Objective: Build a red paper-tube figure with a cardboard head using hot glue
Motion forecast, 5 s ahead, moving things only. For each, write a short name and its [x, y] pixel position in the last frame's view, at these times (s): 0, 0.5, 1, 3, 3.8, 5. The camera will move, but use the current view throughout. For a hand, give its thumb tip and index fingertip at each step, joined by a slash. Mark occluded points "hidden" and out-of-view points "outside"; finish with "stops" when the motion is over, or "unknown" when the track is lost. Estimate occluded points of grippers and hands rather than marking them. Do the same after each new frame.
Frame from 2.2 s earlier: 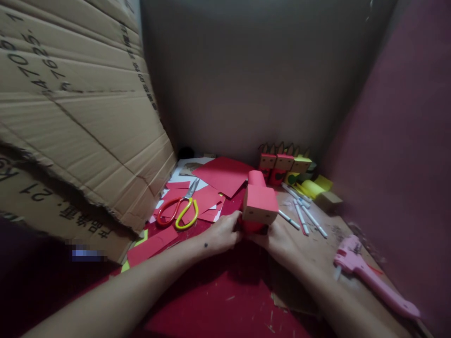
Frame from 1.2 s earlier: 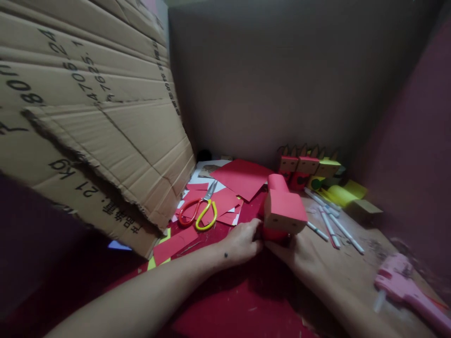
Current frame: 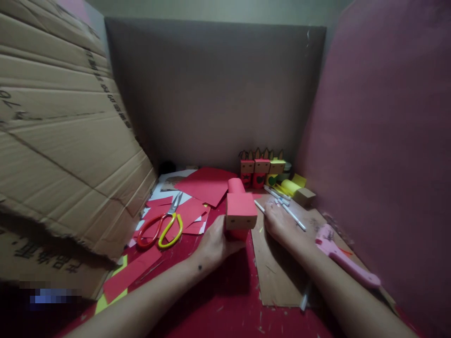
red paper-tube figure with cardboard head: [240, 209] [239, 203] [266, 200] [273, 199] stops
large red paper sheet: [206, 185] [206, 185] [206, 185] [206, 182] [205, 172] [211, 178]
pile of red and white paper scraps: [186, 213] [186, 213] [186, 213] [185, 220] [169, 215] [162, 203]
bunch of white markers: [280, 206] [281, 201] [285, 202] [293, 227] stops
left hand: [243, 243]/[237, 222] [244, 236]/[239, 218] [272, 233]/[268, 217] [178, 196]/[174, 192] [199, 205]/[196, 199] [169, 206]/[172, 207]
right hand: [271, 214]/[267, 211] [285, 214]/[285, 211] [287, 216]/[286, 212] [216, 181]/[216, 183] [220, 173]/[217, 170] [196, 185]/[196, 188]

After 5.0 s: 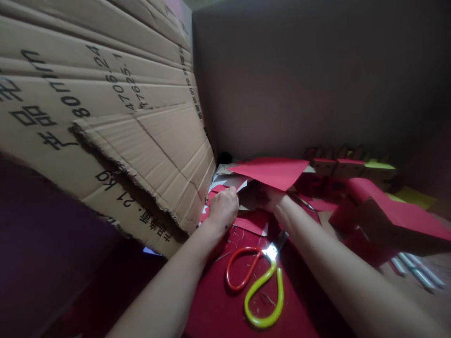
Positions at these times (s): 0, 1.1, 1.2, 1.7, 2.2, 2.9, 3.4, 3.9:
large red paper sheet: [273, 172] [268, 163] [269, 163] [268, 166] [268, 166] [269, 183] stops
pile of red and white paper scraps: [225, 191] [230, 181] [230, 179] [234, 181] [233, 181] [231, 208] [245, 220] [245, 220]
small brown cardboard piece: hidden hidden hidden hidden hidden [295, 243] [313, 264] [316, 261]
left hand: [231, 195]/[233, 196] [230, 189]/[235, 184] [231, 186]/[234, 184] [237, 187]/[240, 182] [237, 188]/[241, 181] [249, 213]/[255, 201] [315, 243]/[299, 251] [302, 221]/[295, 237]
right hand: [257, 178]/[254, 180] [262, 170]/[257, 172] [261, 173]/[257, 173] [247, 198]/[243, 195] [230, 210]/[228, 213] [312, 247]/[294, 228] [321, 261]/[310, 227] [326, 259]/[318, 249]

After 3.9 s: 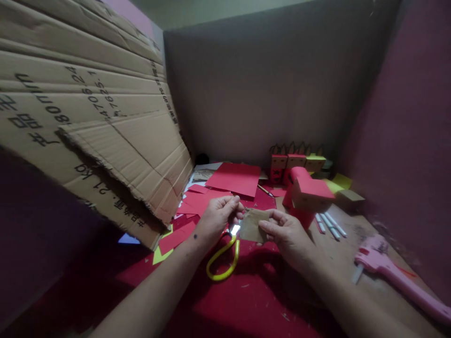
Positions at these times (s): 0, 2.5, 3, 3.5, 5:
scissors with red and yellow handles: [227, 249] [225, 253] [223, 251] [226, 248] [211, 213]
small brown cardboard piece: [254, 225] [249, 200] [247, 201] [248, 199] [237, 214]
left hand: [244, 197]/[243, 212] [225, 239]/[224, 269] [218, 263]/[223, 253] [221, 258]/[225, 258] [229, 222]/[221, 216]
right hand: [259, 222]/[258, 219] [249, 204]/[253, 204] [246, 204]/[250, 203] [246, 204]/[251, 203] [235, 222]/[241, 217]

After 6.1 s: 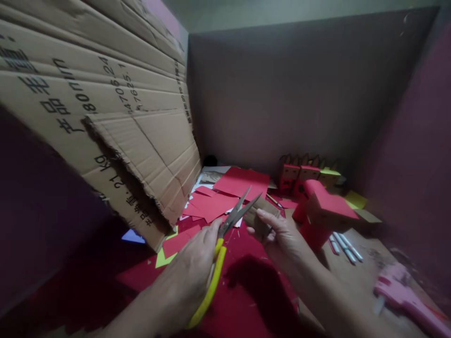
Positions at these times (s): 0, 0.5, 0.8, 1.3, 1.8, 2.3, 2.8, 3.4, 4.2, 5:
scissors with red and yellow handles: [221, 244] [222, 253] [224, 253] [225, 252] [226, 252] [224, 251] [227, 251] [230, 250] [220, 234] [228, 214]
small brown cardboard piece: [261, 215] [258, 216] [258, 217] [259, 218] [260, 219] [259, 222] [258, 222] [259, 224] [262, 225] [261, 220]
left hand: [216, 247]/[223, 228] [216, 259]/[225, 232] [221, 262]/[229, 237] [221, 262]/[225, 233] [222, 262]/[226, 233] [218, 263]/[224, 256] [222, 265]/[229, 250] [209, 266]/[219, 258] [229, 242]/[227, 241] [250, 220]/[245, 221]
right hand: [257, 211]/[259, 207] [254, 210]/[254, 204] [253, 213]/[256, 206] [255, 213]/[255, 208] [255, 213]/[255, 209] [255, 214]/[255, 208] [253, 215]/[252, 208] [253, 217]/[252, 210] [256, 220]/[257, 220] [262, 227]/[258, 224]

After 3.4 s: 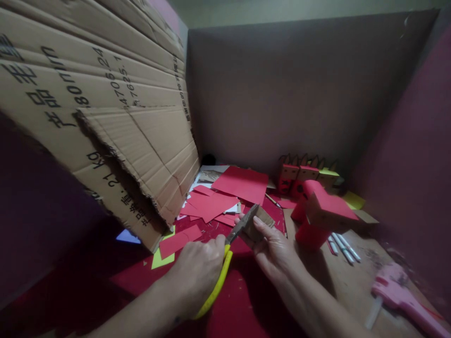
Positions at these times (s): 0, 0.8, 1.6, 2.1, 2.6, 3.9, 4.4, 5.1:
scissors with red and yellow handles: [228, 251] [217, 237] [233, 216] [227, 261] [237, 257] [242, 260] [239, 256] [234, 245]
small brown cardboard piece: [258, 224] [261, 225] [260, 220] [272, 205] [263, 214] [264, 220] [261, 224] [262, 224]
left hand: [206, 268]/[217, 260] [226, 243]/[224, 242] [249, 221]/[244, 221] [221, 253]/[225, 258] [229, 264]/[235, 250] [228, 269]/[233, 273] [220, 267]/[227, 265] [242, 252]/[230, 262]
right hand: [252, 218]/[251, 211] [255, 221]/[256, 220] [261, 228]/[257, 225] [270, 213]/[269, 208] [261, 223]/[258, 216] [264, 220]/[262, 214] [256, 221]/[257, 220] [254, 219]/[257, 218]

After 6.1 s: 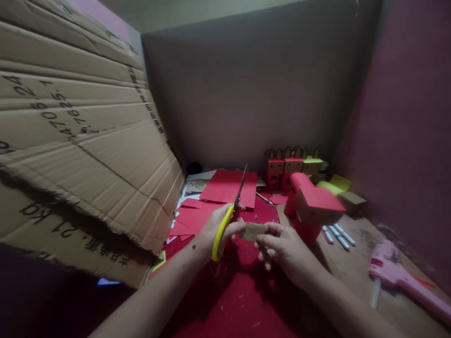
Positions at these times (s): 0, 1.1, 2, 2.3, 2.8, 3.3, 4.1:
scissors with red and yellow handles: [230, 215] [202, 220] [194, 227] stops
small brown cardboard piece: [252, 231] [258, 227] [257, 229] [261, 219] [256, 227] [256, 227] [255, 236]
small brown cardboard offcut: [221, 242] [221, 242] [238, 238] [246, 223] [248, 222] [250, 223] [252, 235]
left hand: [248, 223]/[244, 211] [206, 218]/[200, 215] [239, 232]/[240, 229] [245, 223]/[251, 222] [252, 229]/[252, 235] [258, 236]/[261, 239] [253, 243]/[252, 249]
right hand: [254, 237]/[261, 238] [262, 231]/[264, 226] [262, 228]/[264, 227] [266, 226]/[268, 223] [259, 229]/[262, 228] [257, 230]/[263, 229] [255, 245]/[258, 246]

